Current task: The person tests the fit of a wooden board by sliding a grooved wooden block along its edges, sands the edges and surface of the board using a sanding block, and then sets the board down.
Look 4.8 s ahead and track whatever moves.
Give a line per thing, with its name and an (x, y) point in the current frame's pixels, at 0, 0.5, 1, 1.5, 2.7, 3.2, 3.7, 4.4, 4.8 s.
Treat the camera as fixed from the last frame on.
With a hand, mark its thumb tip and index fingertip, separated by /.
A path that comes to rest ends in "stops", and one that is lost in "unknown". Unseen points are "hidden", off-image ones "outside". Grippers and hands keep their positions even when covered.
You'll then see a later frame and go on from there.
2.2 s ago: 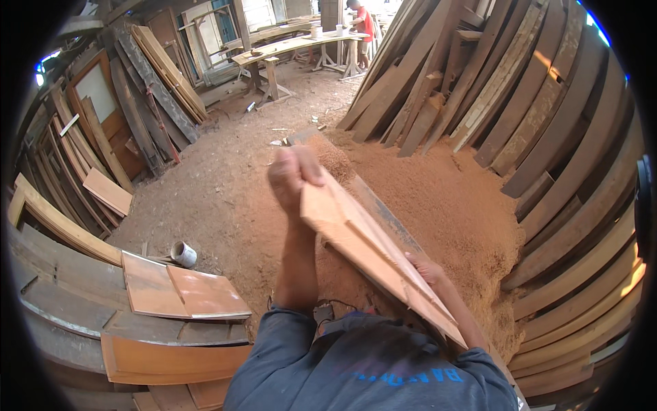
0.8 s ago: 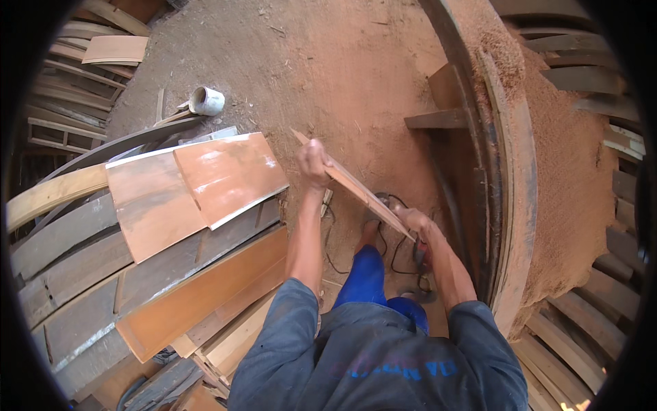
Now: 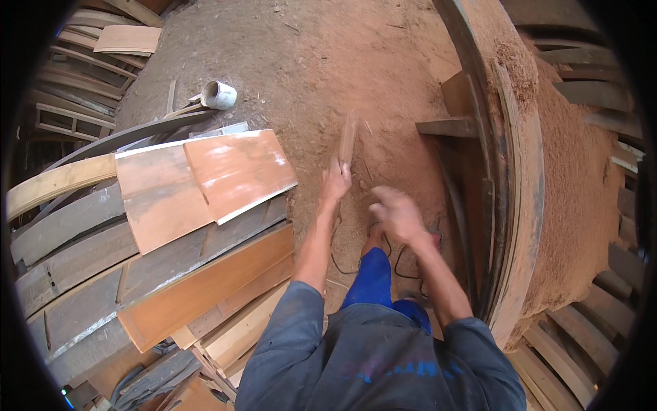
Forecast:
framed wooden panel: (347, 147) (318, 148) (302, 172) (270, 175) (243, 165) stops
white-edged wooden board: (241, 175) (241, 175) (241, 175) (241, 175) (211, 182) (257, 219) (255, 221) (320, 275) (319, 244)
left hand: (347, 165)/(334, 152) (310, 165)/(303, 165) (291, 189)/(292, 183) (249, 187)/(250, 178) (225, 217)/(218, 221) (270, 252)/(263, 251) (258, 243)/(256, 239) (305, 298)/(306, 296) (309, 272)/(305, 269)
right hand: (376, 207)/(377, 191) (503, 157)/(522, 154) (511, 163)/(530, 164) (515, 165)/(535, 163) (513, 162)/(534, 152) (515, 160)/(536, 148) (509, 159)/(531, 150) (508, 156)/(528, 153) (507, 155)/(523, 157)

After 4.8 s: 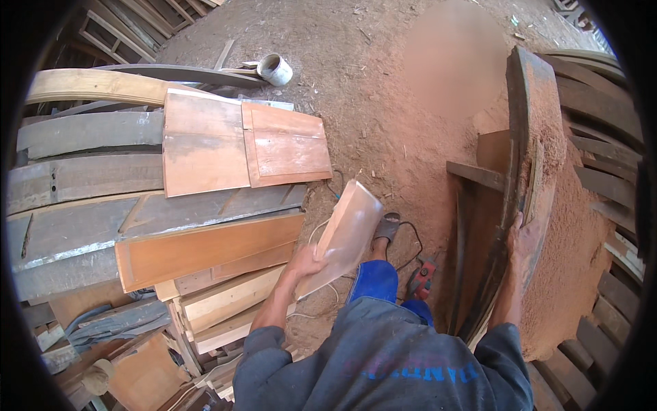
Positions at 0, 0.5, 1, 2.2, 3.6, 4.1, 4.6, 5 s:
white-edged wooden board: (342, 238) (396, 188) (390, 271) outside (526, 410) (541, 352) (515, 376) (513, 406)
long wooden strips: (528, 211) (528, 211) (528, 211) (528, 211) (528, 211) (528, 211) (528, 211) outside
left hand: (327, 260)/(322, 257) (378, 212)/(376, 209) (286, 293)/(295, 261) (451, 313)/(462, 305) unknown
right hand: (522, 214)/(533, 219) (520, 217)/(538, 217) (423, 253)/(414, 247) (468, 409)/(474, 403) outside (453, 404)/(457, 406) (423, 399)/(437, 399) (417, 379)/(415, 379)

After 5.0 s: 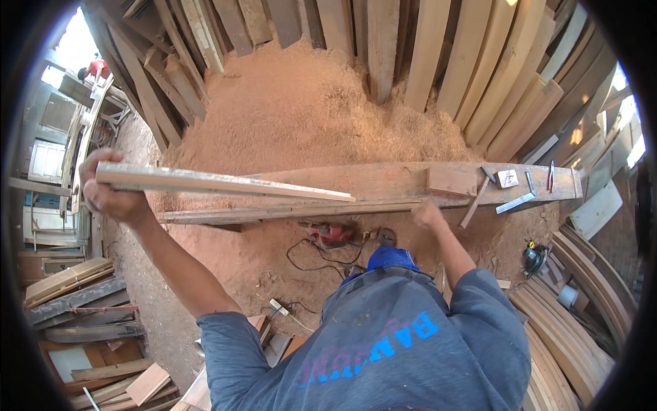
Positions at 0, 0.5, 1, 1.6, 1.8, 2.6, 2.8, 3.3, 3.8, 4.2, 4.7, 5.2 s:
white-edged wooden board: (221, 185) (235, 192) (275, 164) (332, 144) (326, 152) (259, 194) (260, 190) (255, 198) (255, 191) (248, 195) (260, 188) (251, 186)
sanding block: (507, 179) (507, 179) (499, 187) (496, 168) (482, 133) (540, 290) (522, 301) (192, 287) (124, 226) (108, 217) outside (150, 216)
long wooden strips: (298, 212) (342, 198) (403, 167) stops
left hand: (92, 182)/(110, 154) (97, 183)/(112, 164) (192, 212)/(195, 185) (350, 153)/(318, 154) (348, 149)/(293, 128) (234, 196)/(189, 210) (234, 193)/(190, 207) (236, 209)/(196, 209) (262, 186)/(199, 204) (276, 190)/(203, 212) (234, 199)/(191, 211) (234, 189)/(196, 185)
right hand: (413, 214)/(418, 214) (389, 189)/(394, 186) (497, 176)/(496, 180) (491, 151)/(486, 155) (482, 125)/(470, 129) (336, 144)/(264, 127) (336, 165)/(266, 134) (218, 186)/(186, 163) (155, 187)/(143, 169) (124, 196)/(120, 175) (319, 168)/(260, 146) (201, 169)/(179, 147)

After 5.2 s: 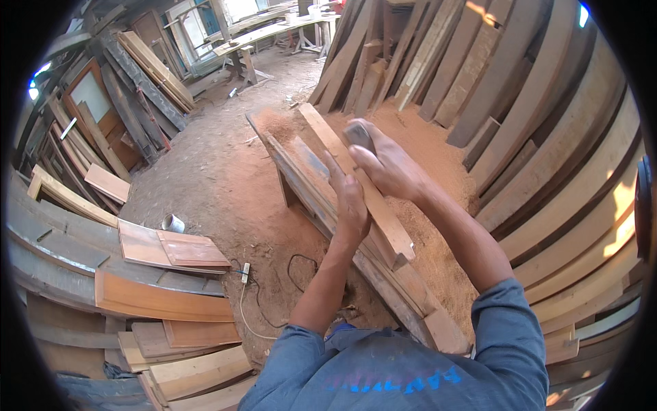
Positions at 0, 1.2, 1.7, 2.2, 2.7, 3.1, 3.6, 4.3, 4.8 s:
white-edged wooden board: (359, 187) (340, 237) (349, 252) (330, 250) (324, 254) (365, 240) (378, 244) (382, 242) (378, 246)
sanding block: (360, 142) (399, 293) (362, 290) (355, 293) (351, 280) (388, 263) (381, 310) (403, 215) (399, 215)
left hand: (353, 177)/(335, 150) (261, 136)/(295, 145) (276, 252)/(308, 244) (243, 282)/(261, 234) (297, 326)/(273, 266) (354, 320)/(340, 270) (369, 333)/(365, 281) (359, 333)/(362, 279) (372, 293)/(377, 246)
right hand: (357, 149)/(356, 125) (401, 277)/(390, 275) (365, 276)/(352, 276) (356, 274)/(348, 278) (350, 266)/(350, 269) (396, 246)/(390, 235) (376, 305)/(401, 274) (399, 203)/(405, 198) (394, 208)/(406, 199)

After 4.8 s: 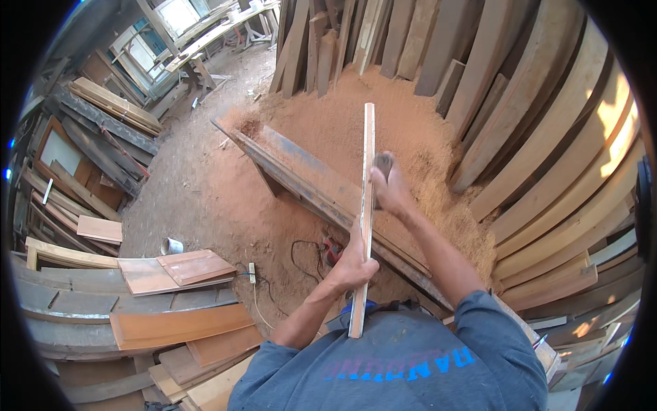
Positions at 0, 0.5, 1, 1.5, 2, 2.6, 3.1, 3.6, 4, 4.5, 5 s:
white-edged wooden board: (366, 211) (357, 208) (351, 209) (339, 231) (329, 186) (341, 140) (331, 135) (353, 136) (376, 140) (346, 160) (362, 193)
sanding block: (382, 175) (362, 117) (382, 136) (379, 213) (359, 167) (367, 114) (364, 127) (392, 124) (386, 74) (360, 96) (356, 51)
left hand: (372, 259)/(366, 211) (366, 270)/(355, 223) (348, 297)/(335, 256) (337, 256)/(331, 242) (335, 269)/(322, 234) (371, 225)/(357, 200) (362, 173)/(335, 140) (382, 184)/(346, 141) (408, 219)/(374, 163) (315, 82)/(330, 74) (323, 86)/(350, 76)
right hand: (374, 169)/(385, 157) (354, 110)/(367, 103) (386, 123)/(384, 127) (382, 201)/(377, 205) (367, 151)/(355, 153) (359, 108)/(347, 94) (349, 120)/(341, 109) (376, 105)/(373, 81) (372, 69)/(371, 64) (345, 86)/(347, 74) (345, 58)/(349, 45)

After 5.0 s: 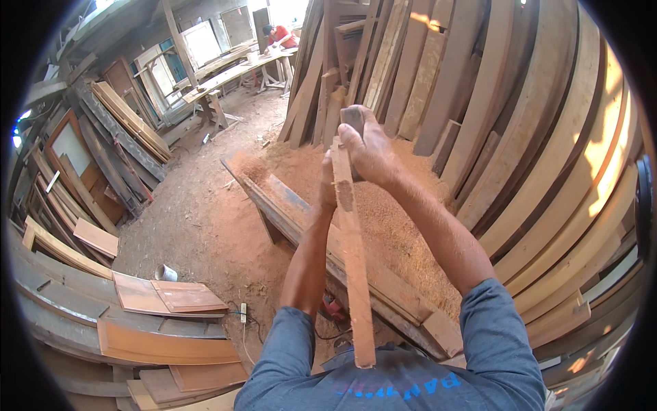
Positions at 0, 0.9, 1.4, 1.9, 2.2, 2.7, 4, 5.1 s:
white-edged wooden board: (353, 247) (352, 262) (330, 255) (346, 243) (358, 224) (388, 213) (391, 260) (274, 347)
sanding block: (352, 128) (480, 268) (501, 363) (493, 361) (488, 360) (488, 360) hidden hidden
left hand: (325, 149)/(349, 140) (331, 160)/(349, 166) (342, 141)/(352, 148) (330, 142)/(343, 147) (330, 140)/(332, 140) (320, 144)/(332, 146) (321, 299)/(332, 298) (255, 403)/(265, 400)
right hand: (345, 128)/(350, 114) (485, 256)/(473, 252) (505, 363)/(503, 360) (485, 352)/(490, 354) (441, 314)/(446, 299) (407, 278)/(410, 268) (426, 277)/(435, 261) (304, 333)/(302, 333)

